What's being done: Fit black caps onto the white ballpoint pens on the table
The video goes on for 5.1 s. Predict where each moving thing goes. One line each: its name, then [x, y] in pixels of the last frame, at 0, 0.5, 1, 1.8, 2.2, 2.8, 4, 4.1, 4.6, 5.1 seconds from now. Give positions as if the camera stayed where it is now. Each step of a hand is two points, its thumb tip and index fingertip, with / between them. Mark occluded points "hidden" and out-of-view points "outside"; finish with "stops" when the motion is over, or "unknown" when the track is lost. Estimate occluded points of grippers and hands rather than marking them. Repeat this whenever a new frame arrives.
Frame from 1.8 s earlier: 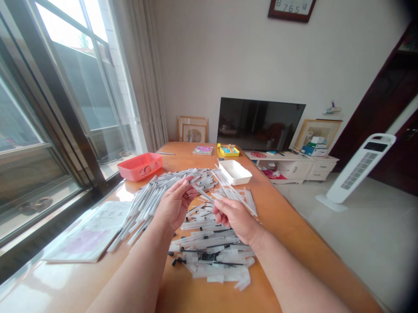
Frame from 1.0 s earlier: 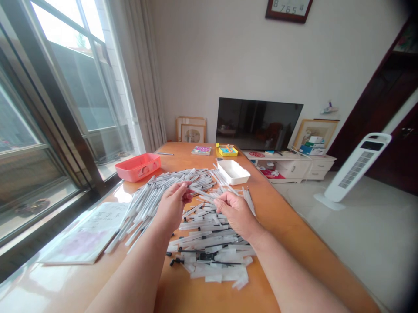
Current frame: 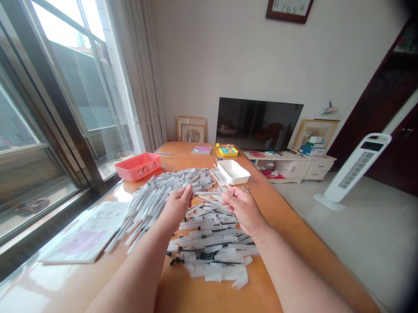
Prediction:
white translucent ballpoint pen: [213, 193] [214, 192] [219, 190] [244, 185] [248, 183] [235, 193] [231, 194] [231, 195] [224, 193] [233, 190]
left hand: [195, 186]/[191, 203] [199, 190]/[197, 199] [196, 195]/[193, 196] [188, 200]/[191, 198] [184, 201]/[188, 198] [194, 200]/[192, 199] [187, 201]/[186, 205] [189, 199]/[188, 202] [208, 198]/[206, 203] [214, 199]/[213, 205]
right hand: [225, 193]/[226, 199] [228, 191]/[230, 196] [235, 190]/[236, 193] [255, 181]/[254, 187] [260, 179]/[260, 186] [235, 197]/[234, 198] [231, 198]/[230, 200] [232, 197]/[230, 199] [226, 189]/[221, 193] [231, 186]/[228, 192]

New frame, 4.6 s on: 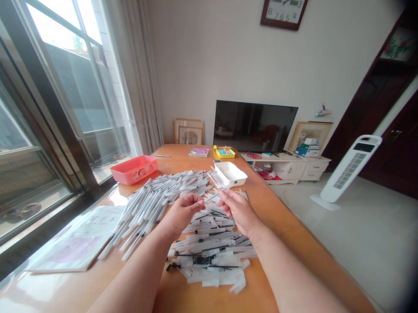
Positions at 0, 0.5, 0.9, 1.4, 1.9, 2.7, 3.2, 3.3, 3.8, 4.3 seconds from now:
white translucent ballpoint pen: [221, 196] [230, 193] [244, 185] [239, 188] [212, 204] [207, 206] [207, 204] [215, 200] [215, 206] [239, 187]
left hand: [205, 201]/[203, 206] [211, 202]/[210, 208] [200, 192]/[198, 209] [207, 201]/[205, 199] [201, 192]/[206, 189] [197, 192]/[195, 199] [193, 193]/[185, 204] [188, 189]/[183, 203] [198, 202]/[196, 200] [186, 204]/[189, 202]
right hand: [223, 192]/[218, 196] [228, 188]/[225, 195] [241, 183]/[238, 186] [235, 185]/[231, 192] [211, 210]/[218, 222] [213, 211]/[215, 219] [217, 209]/[219, 214] [219, 206]/[221, 211] [221, 210]/[220, 205] [237, 190]/[242, 191]

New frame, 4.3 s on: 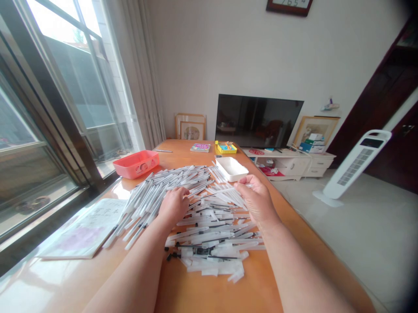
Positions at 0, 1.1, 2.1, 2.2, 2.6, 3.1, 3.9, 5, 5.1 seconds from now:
white translucent ballpoint pen: [238, 181] [229, 192] [221, 193] stops
left hand: [186, 198]/[190, 196] [188, 205]/[188, 205] [206, 201]/[205, 201] [209, 202]/[207, 203] [210, 200]/[207, 207] stops
right hand: [236, 184]/[242, 185] [228, 196]/[229, 199] [227, 186]/[229, 200] stops

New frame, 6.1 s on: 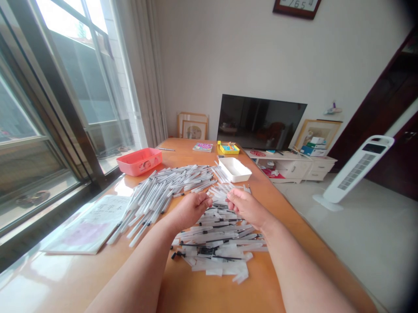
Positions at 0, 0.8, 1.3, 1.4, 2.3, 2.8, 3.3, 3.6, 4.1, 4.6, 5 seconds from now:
white translucent ballpoint pen: [223, 194] [220, 193] [203, 189] [203, 188] [207, 190] [208, 194] [209, 193] [208, 194] [208, 194] [205, 191] [205, 190]
left hand: [213, 201]/[210, 210] [211, 195]/[209, 205] [206, 188]/[208, 190] [206, 187]/[206, 189] [209, 185]/[206, 191] [208, 184]/[204, 192] [208, 184]/[205, 191] [207, 183]/[201, 193] [205, 183]/[200, 193] [207, 184]/[206, 189] [209, 185]/[207, 194]
right hand: [227, 193]/[228, 203] [229, 197]/[228, 196] [219, 199]/[219, 209] [216, 200]/[217, 213] [214, 203]/[221, 213] [215, 205]/[221, 212] [216, 204]/[223, 212] [216, 205]/[222, 212] [214, 205]/[218, 211] [213, 203]/[215, 215] [213, 205]/[218, 216]

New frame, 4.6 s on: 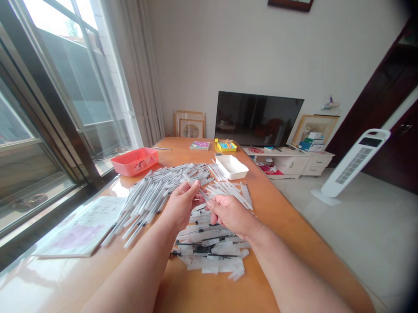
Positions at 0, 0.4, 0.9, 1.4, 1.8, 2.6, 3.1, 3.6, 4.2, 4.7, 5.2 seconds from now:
white translucent ballpoint pen: [199, 190] [200, 189] [192, 187] [203, 190] [220, 186] [231, 185] [226, 185] [225, 189] hidden hidden hidden
left hand: [202, 183]/[201, 188] [204, 184]/[202, 192] [192, 178]/[191, 186] [204, 186]/[205, 192] [190, 180]/[187, 191] [199, 198]/[202, 195] [200, 208]/[205, 208] [187, 213]/[193, 214] [174, 199]/[179, 195] [176, 196]/[178, 195] [194, 195]/[194, 190]
right hand: [208, 202]/[210, 214] [208, 204]/[213, 215] [219, 202]/[219, 201] [214, 196]/[213, 199] [231, 186]/[229, 188] [246, 179]/[245, 184] [231, 186]/[230, 187] [230, 193]/[230, 191] [209, 218]/[207, 220] [205, 214]/[198, 213] [216, 198]/[212, 202]

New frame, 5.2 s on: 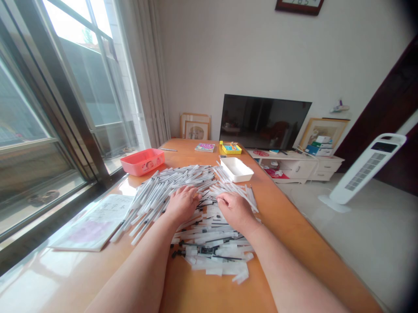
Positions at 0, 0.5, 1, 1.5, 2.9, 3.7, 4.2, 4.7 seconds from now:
white translucent ballpoint pen: [216, 198] [216, 196] [219, 196] [223, 190] [248, 181] [217, 192] [211, 193] [210, 194]
left hand: [200, 197]/[200, 191] [204, 197]/[199, 200] [184, 199]/[185, 200] [205, 195]/[206, 197] [209, 190]/[208, 203] [214, 189]/[217, 185] [202, 185]/[202, 186] [202, 188]/[199, 194]
right hand: [221, 200]/[217, 204] [222, 199]/[218, 202] [223, 198]/[219, 201] [230, 184]/[226, 190] [241, 180]/[238, 184] [217, 203]/[221, 211] [217, 199]/[219, 214] [219, 200]/[218, 205]

